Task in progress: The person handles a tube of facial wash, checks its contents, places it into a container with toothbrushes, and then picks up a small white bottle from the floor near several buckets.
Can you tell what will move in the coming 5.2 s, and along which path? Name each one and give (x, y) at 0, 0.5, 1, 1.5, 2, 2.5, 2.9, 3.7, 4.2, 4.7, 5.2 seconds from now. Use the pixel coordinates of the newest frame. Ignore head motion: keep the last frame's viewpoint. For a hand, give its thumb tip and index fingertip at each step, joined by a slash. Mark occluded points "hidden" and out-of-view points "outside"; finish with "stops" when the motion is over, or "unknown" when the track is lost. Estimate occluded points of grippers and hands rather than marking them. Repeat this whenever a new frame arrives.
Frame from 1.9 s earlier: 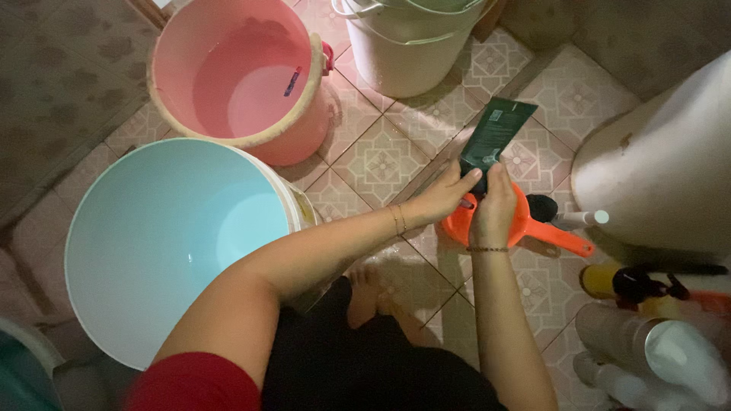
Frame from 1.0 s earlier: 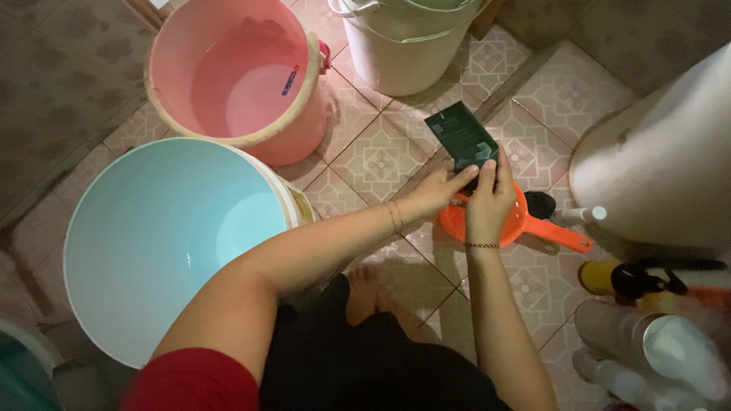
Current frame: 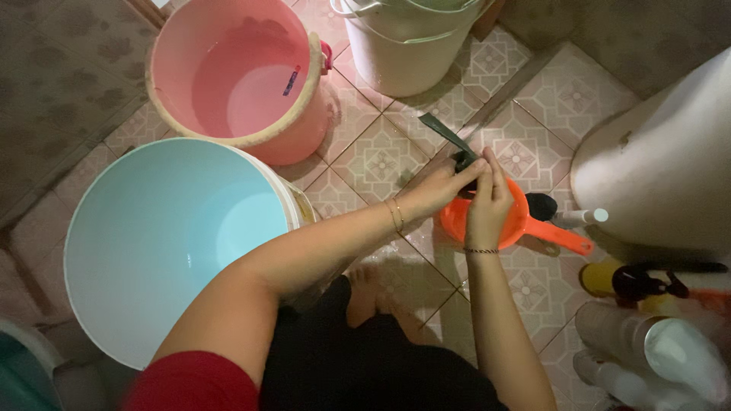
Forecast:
dark green facial wash tube: (458, 146) (468, 144) (472, 140) (474, 138) (477, 136) (464, 159) (455, 161) (466, 156) (467, 159) (464, 165) (465, 166)
left hand: (479, 166)/(476, 179) (478, 158)/(487, 169) (471, 156)/(476, 173) (468, 155)/(481, 164) (468, 155)/(479, 159) (451, 138)/(475, 156) (439, 139)/(466, 161) (454, 132)/(486, 150) (455, 131)/(485, 159) (458, 133)/(481, 161) (457, 138)/(483, 164)
right hand: (486, 168)/(485, 151) (493, 165)/(497, 153) (498, 167)/(487, 166) (480, 169)/(491, 150) (496, 167)/(492, 149) (471, 202)/(477, 210) (484, 149)/(474, 173) (454, 165)/(463, 138) (463, 165)/(468, 138) (465, 159)/(468, 141) (478, 156)/(471, 141)

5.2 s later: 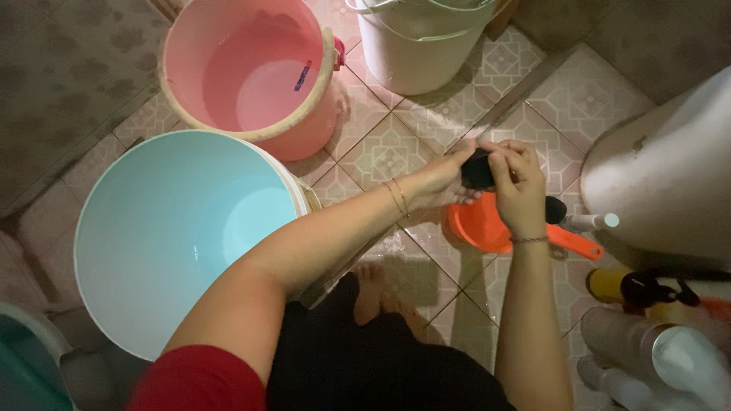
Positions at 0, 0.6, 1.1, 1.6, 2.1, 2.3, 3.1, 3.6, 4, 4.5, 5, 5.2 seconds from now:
dark green facial wash tube: (477, 168) (480, 167) (475, 166) (481, 168) (477, 165) (475, 166) (477, 167) (476, 142) (471, 141) (488, 150) (473, 143) (471, 144)
left hand: (469, 139)/(495, 166) (466, 138)/(492, 157) (469, 136)/(495, 154) (468, 141)/(495, 160) (468, 139)/(491, 159) (468, 137)/(494, 156) (474, 139)/(499, 165) (478, 151)/(482, 150) (475, 151)/(482, 165) (485, 159)/(497, 164) (479, 152)/(492, 155) (477, 153)/(489, 158)
right hand: (492, 158)/(486, 143) (475, 168)/(488, 144) (490, 156)/(489, 144) (472, 165)/(484, 145) (476, 179)/(483, 144) (468, 177)/(483, 147) (508, 158)/(498, 149) (479, 210)/(487, 218) (500, 158)/(486, 176) (505, 172)/(514, 151) (490, 168)/(497, 148) (501, 159)/(497, 147)

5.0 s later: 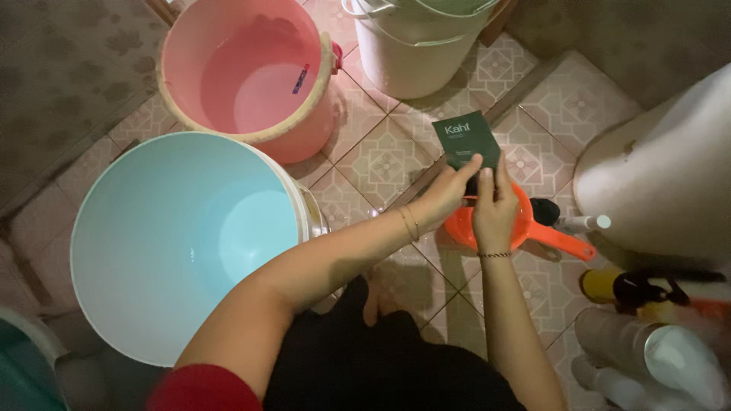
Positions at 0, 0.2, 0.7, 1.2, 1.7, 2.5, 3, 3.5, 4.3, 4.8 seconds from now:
dark green facial wash tube: (471, 147) (469, 148) (472, 143) (471, 145) (465, 145) (457, 148) (459, 147) (464, 147) (490, 144) (487, 141)
left hand: (477, 156)/(489, 160) (475, 157)/(486, 163) (476, 153)/(485, 155) (477, 159)/(481, 162) (472, 146)/(479, 161) (464, 140)/(483, 164) (463, 146)/(480, 156) (469, 146)/(478, 177) (483, 150)/(488, 166) (482, 153)/(491, 152)
right hand: (488, 172)/(494, 153) (498, 164)/(494, 152) (489, 169)/(498, 147) (493, 174)/(498, 152) (488, 205)/(498, 221) (461, 175)/(462, 156) (469, 180)/(472, 161) (469, 177)/(488, 153) (475, 179)/(510, 151) (477, 177)/(504, 149)

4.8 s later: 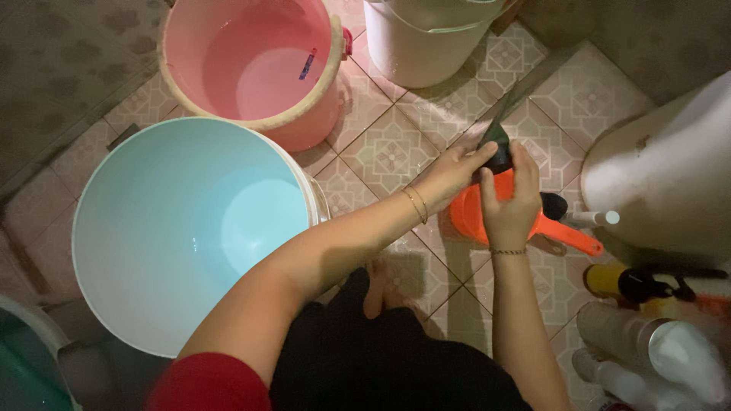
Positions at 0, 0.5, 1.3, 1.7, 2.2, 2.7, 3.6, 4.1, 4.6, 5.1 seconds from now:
dark green facial wash tube: (497, 132) (499, 132) (501, 129) (501, 124) (488, 125) (481, 128) (486, 123) (481, 122) (486, 119) (487, 119)
left hand: (491, 145)/(499, 144) (491, 147)/(494, 142) (493, 145)/(502, 147) (488, 142)/(500, 150) (484, 147)/(497, 152) (478, 144)/(485, 146) (490, 145)/(497, 162) (482, 145)/(498, 153) stops
right hand: (485, 169)/(515, 141) (488, 167)/(508, 143) (487, 166)/(515, 143) (482, 172)/(517, 145) (504, 172)/(511, 157) (481, 205)/(487, 219) (483, 168)/(501, 139) (483, 165)/(491, 143) (479, 166)/(507, 139) (476, 168)/(507, 140)

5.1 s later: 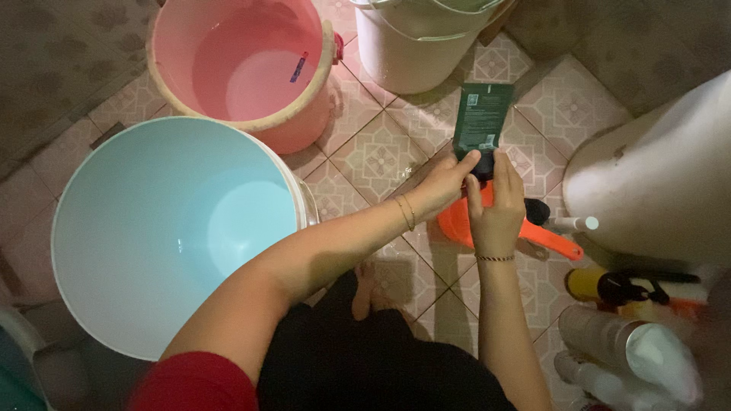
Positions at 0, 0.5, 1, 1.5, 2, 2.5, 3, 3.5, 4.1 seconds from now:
dark green facial wash tube: (481, 128) (478, 127) (479, 130) (467, 136) (477, 133) (471, 128) (478, 125) (469, 129) (474, 129)
left hand: (475, 154)/(486, 159) (474, 156)/(484, 161) (474, 155)/(482, 159) (461, 151)/(468, 156) (474, 152)/(488, 160) (470, 153)/(481, 160) (475, 152)/(485, 157) (480, 154)/(486, 166) (477, 152)/(481, 147)
right hand: (470, 176)/(500, 150) (471, 176)/(495, 150) (508, 181)/(499, 183) (486, 190)/(491, 211) (477, 163)/(478, 158) (469, 172)/(483, 149) (468, 176)/(500, 151) (475, 174)/(501, 149) (487, 173)/(507, 149)

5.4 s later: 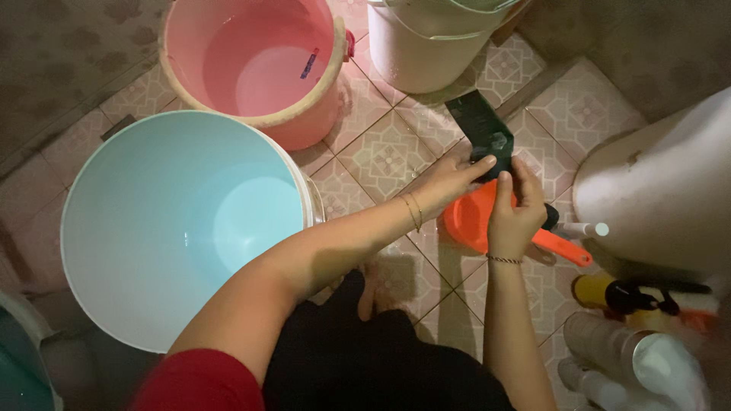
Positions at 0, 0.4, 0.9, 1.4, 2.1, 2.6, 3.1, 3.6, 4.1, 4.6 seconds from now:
dark green facial wash tube: (485, 134) (482, 134) (482, 129) (493, 136) (485, 132) (508, 149) (512, 160) (520, 176) (513, 177) (504, 171)
left hand: (489, 160)/(488, 156) (489, 161)/(487, 152) (490, 159)/(482, 152) (467, 150)/(481, 161) (478, 152)/(485, 150) (491, 160)/(488, 171) (500, 180)/(489, 182) (506, 188)/(501, 181) (495, 178)/(495, 156) (489, 147)/(488, 173)
right hand: (505, 175)/(516, 160) (505, 175)/(501, 169) (480, 210)/(486, 217) (471, 157)/(469, 163) (483, 170)/(487, 152) (507, 174)/(513, 163) (508, 178)/(511, 169) (567, 168)/(554, 169) (557, 168)/(548, 169) (544, 170)/(538, 168)

